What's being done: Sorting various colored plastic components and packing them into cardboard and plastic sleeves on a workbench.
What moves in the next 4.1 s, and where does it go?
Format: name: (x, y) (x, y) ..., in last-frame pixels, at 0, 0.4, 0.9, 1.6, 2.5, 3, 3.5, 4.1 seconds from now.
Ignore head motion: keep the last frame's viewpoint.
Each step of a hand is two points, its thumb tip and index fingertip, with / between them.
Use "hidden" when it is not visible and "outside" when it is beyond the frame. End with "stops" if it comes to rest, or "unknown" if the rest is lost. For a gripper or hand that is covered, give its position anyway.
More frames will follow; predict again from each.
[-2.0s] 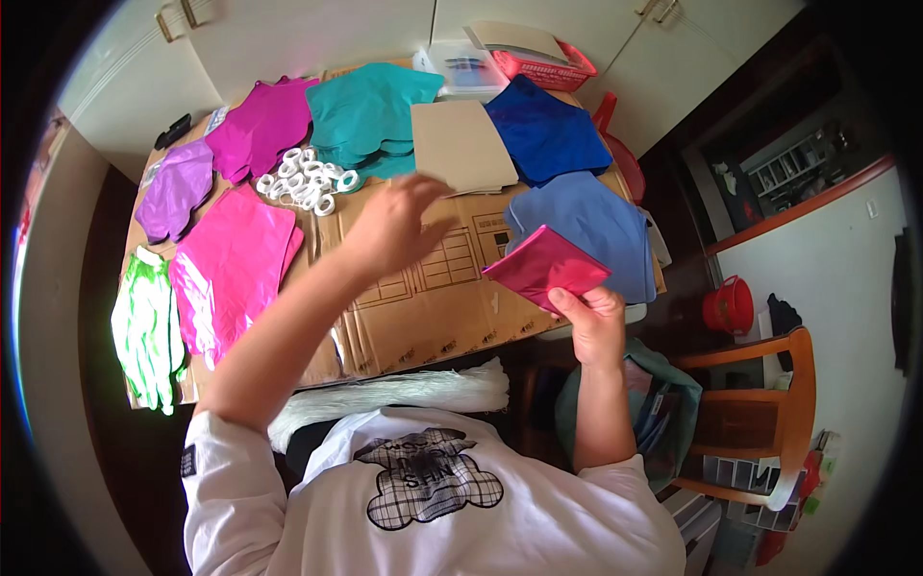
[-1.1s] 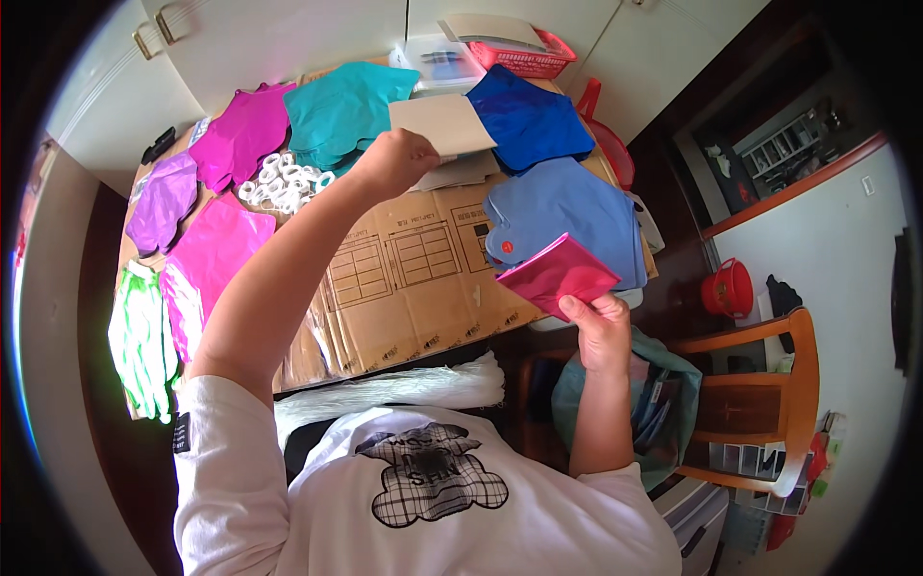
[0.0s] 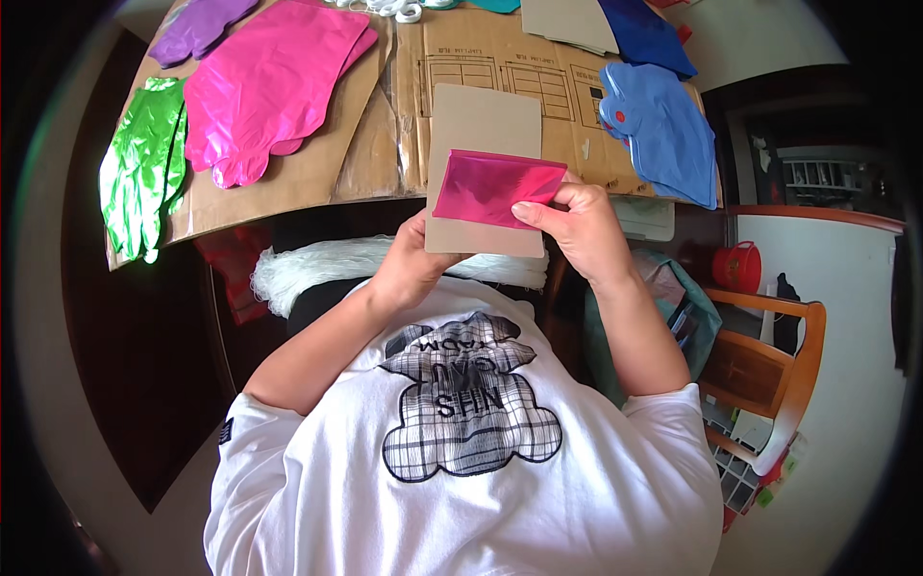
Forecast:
folded pink foil balloon: (495, 189) (486, 188) (463, 182) (452, 158) (456, 156) (443, 180) (444, 185) (473, 179)
cardboard backing card with blue barcode flap: (485, 166) (481, 159) (478, 152) (468, 149) (472, 150) (468, 147) (469, 147) (469, 158)
left hand: (477, 241)/(481, 217) (468, 226)/(477, 216) (464, 213)/(471, 206) (456, 212)/(466, 197) (456, 207)/(466, 196) (456, 205)/(466, 194) (461, 208)/(468, 192) (459, 214)/(466, 203)
right hand: (516, 210)/(516, 203) (503, 220)/(505, 213) (468, 241)/(420, 180) (463, 239)/(408, 177) (461, 262)/(417, 178) (457, 246)/(428, 145) (462, 248)/(425, 155) (431, 30)/(434, 25)

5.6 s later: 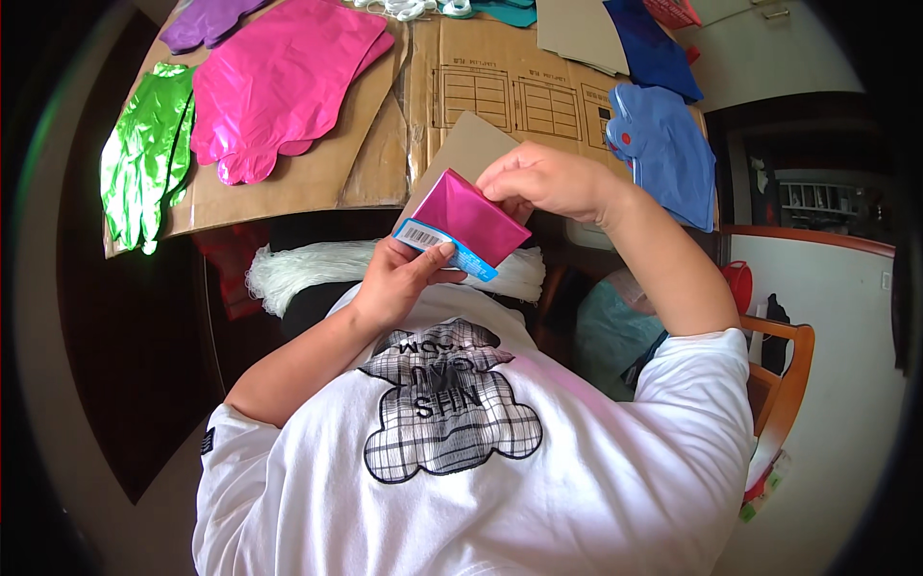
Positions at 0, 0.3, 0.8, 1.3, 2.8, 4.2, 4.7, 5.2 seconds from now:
folded pink foil balloon: (469, 219) (467, 205) (460, 197) (445, 204) (449, 212) (420, 217) (383, 225) (404, 222)
cardboard backing card with blue barcode flap: (469, 196) (467, 188) (464, 184) (470, 183) (456, 189) (429, 196) (390, 204) (409, 201)
clear plastic sleeve: hidden hidden hidden hidden outside (578, 3) (530, 114) (479, 93)
left hand: (448, 240)/(461, 234) (453, 234)/(465, 226) (451, 228)/(460, 222) (446, 234)/(458, 226) (428, 241)/(436, 247) (398, 246)/(408, 243) (367, 256)/(371, 262) (384, 257)/(393, 262)
right hand: (489, 202)/(469, 211) (480, 212)/(467, 204) (475, 192)/(465, 129) (448, 245)/(425, 161) outside (612, 37)/(603, 43) (564, 124)/(540, 131) (564, 208)/(550, 215)

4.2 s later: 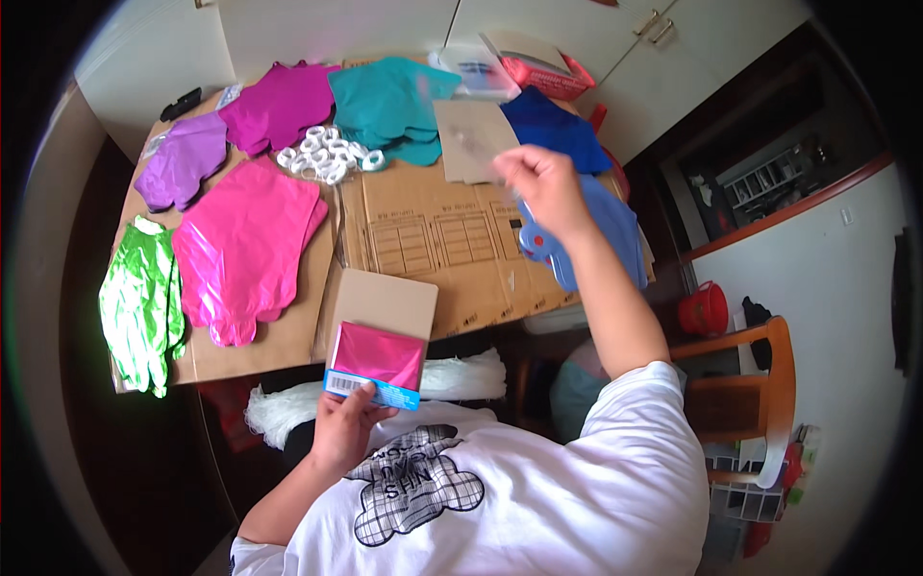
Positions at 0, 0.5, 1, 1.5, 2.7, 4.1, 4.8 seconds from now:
folded pink foil balloon: (379, 356) (350, 369) (366, 363) (400, 363) (474, 402) (454, 355) (434, 341)
cardboard backing card with blue barcode flap: (382, 337) (352, 351) (366, 346) (399, 340) (454, 389) (448, 346) (433, 327)
clear plastic sleeve: (461, 140) (447, 251) (403, 243) (403, 243) (405, 251) (410, 249) (416, 250)
left hand: (366, 382)/(374, 378) (343, 394)/(347, 399) (356, 394)/(363, 397) (389, 391)/(396, 388) (401, 303)/(402, 293) (392, 317)/(395, 307) (382, 317)/(388, 305)
right hand: (499, 159)/(494, 165) (480, 248)/(462, 260) (492, 324)/(486, 329) (414, 389)/(411, 379) (501, 405)/(492, 404) (480, 362)/(474, 364) (456, 350)/(458, 360)

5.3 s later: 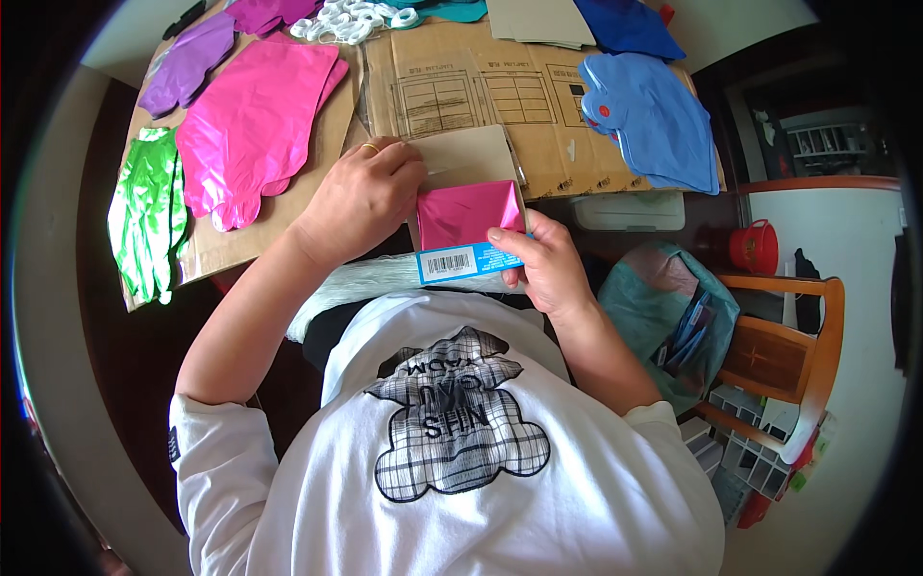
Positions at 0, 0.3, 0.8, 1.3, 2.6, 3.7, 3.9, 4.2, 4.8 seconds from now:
folded pink foil balloon: (469, 216) (477, 227) (472, 237) (466, 232) (461, 219) (454, 202) (453, 199) (453, 197) (447, 187)
cardboard backing card with blue barcode flap: (467, 202) (476, 211) (469, 219) (463, 216) (454, 207) (447, 186) (446, 184) (446, 182) (439, 176)
clear plastic sleeve: (448, 115) (454, 120) (451, 129) (453, 148) (444, 165) (438, 157) (437, 157) (437, 157) (429, 154)
left hand: (409, 186)/(421, 170) (428, 181)/(444, 161) (455, 190)/(466, 174) (443, 203)/(463, 187) (399, 274)/(409, 256) (396, 225)/(434, 217) (424, 229)/(447, 214) (452, 232)/(463, 215) (446, 237)/(461, 218)
right hand: (493, 230)/(493, 235) (502, 242)/(502, 244) (492, 249)/(491, 249) (483, 243)/(481, 238) (484, 230)/(483, 233) (481, 250)/(469, 226) (487, 242)/(466, 222) (487, 241)/(468, 221) (476, 242)/(465, 214)

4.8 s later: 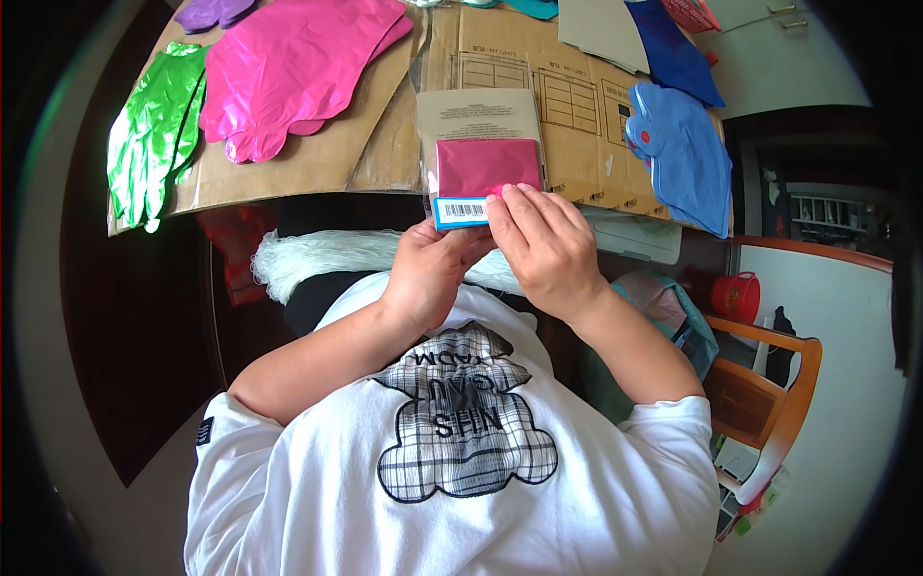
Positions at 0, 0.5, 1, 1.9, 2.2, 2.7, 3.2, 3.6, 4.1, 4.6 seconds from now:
folded pink foil balloon: (487, 168) (485, 162) (482, 159) (473, 158) (472, 149) (481, 165) (489, 175) (482, 177) (490, 167) (487, 164)
cardboard backing card with blue barcode flap: (482, 156) (477, 150) (474, 148) (469, 146) (468, 139) (478, 153) (489, 164) (485, 164) (490, 156) (487, 152)
clear plastic sleeve: (479, 131) (474, 128) (470, 130) (467, 135) (467, 130) (478, 144) (490, 159) (485, 161) (491, 155) (487, 151)
left hand: (473, 219)/(492, 203) (469, 223)/(487, 207) (439, 201)/(451, 198) (451, 208)/(469, 202) (451, 201)/(466, 198) (450, 213)/(461, 210) (456, 222)/(465, 217) (445, 224)/(455, 219) (465, 213)/(472, 209) (466, 213)/(472, 206)
right hand: (505, 230)/(502, 199) (505, 223)/(502, 192) (505, 218)/(495, 186) (494, 227)/(492, 194) (501, 215)/(494, 187) (525, 213)/(556, 189) (531, 221)/(529, 206) (518, 222)/(514, 227) (518, 235)/(502, 236) (524, 224)/(501, 222)

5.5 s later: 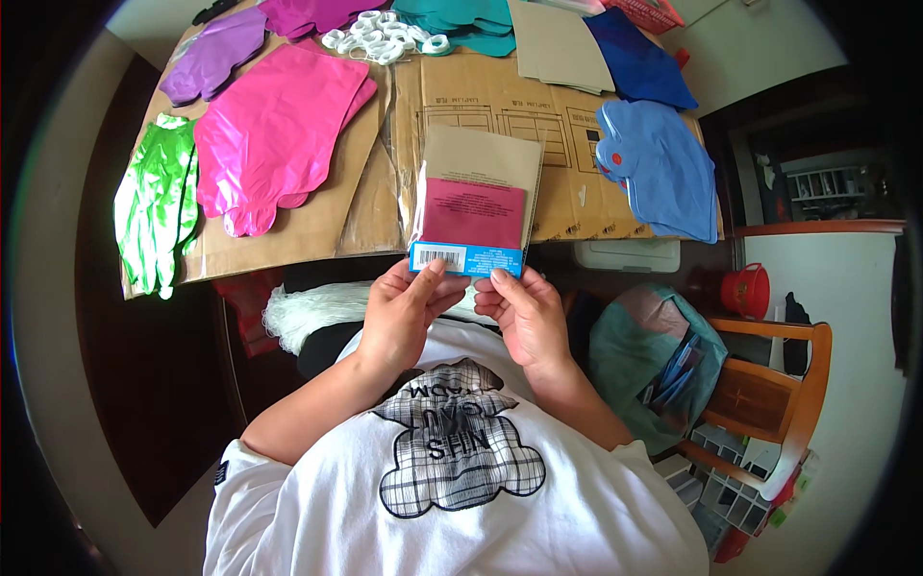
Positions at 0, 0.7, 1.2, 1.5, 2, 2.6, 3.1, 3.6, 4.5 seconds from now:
folded pink foil balloon: (473, 215) (480, 214) (479, 211) (479, 210) (481, 209) (490, 220) (482, 188) (455, 156) hidden
cardboard backing card with blue barcode flap: (475, 200) (480, 199) (479, 199) (478, 201) (477, 200) (481, 203) (478, 179) (454, 148) (481, 260)
clear plastic sleeve: (475, 203) (480, 203) (479, 205) (478, 205) (479, 206) (484, 210) (480, 185) (456, 165) (489, 263)
left hand: (436, 260)/(449, 260) (440, 265)/(449, 269) (438, 264)/(445, 276) (443, 268)/(454, 282) (461, 301)/(453, 320) (429, 126)/(434, 137) (419, 109)/(403, 91) (431, 164)/(407, 79) (452, 264)/(353, 178)
right hand: (501, 270)/(492, 270) (508, 272)/(496, 277) (507, 268)/(492, 274) (509, 267)/(500, 273) (512, 260)/(503, 269) (533, 262)/(522, 262) (524, 245)/(510, 244) (527, 217)/(504, 212) (519, 258)/(514, 227)

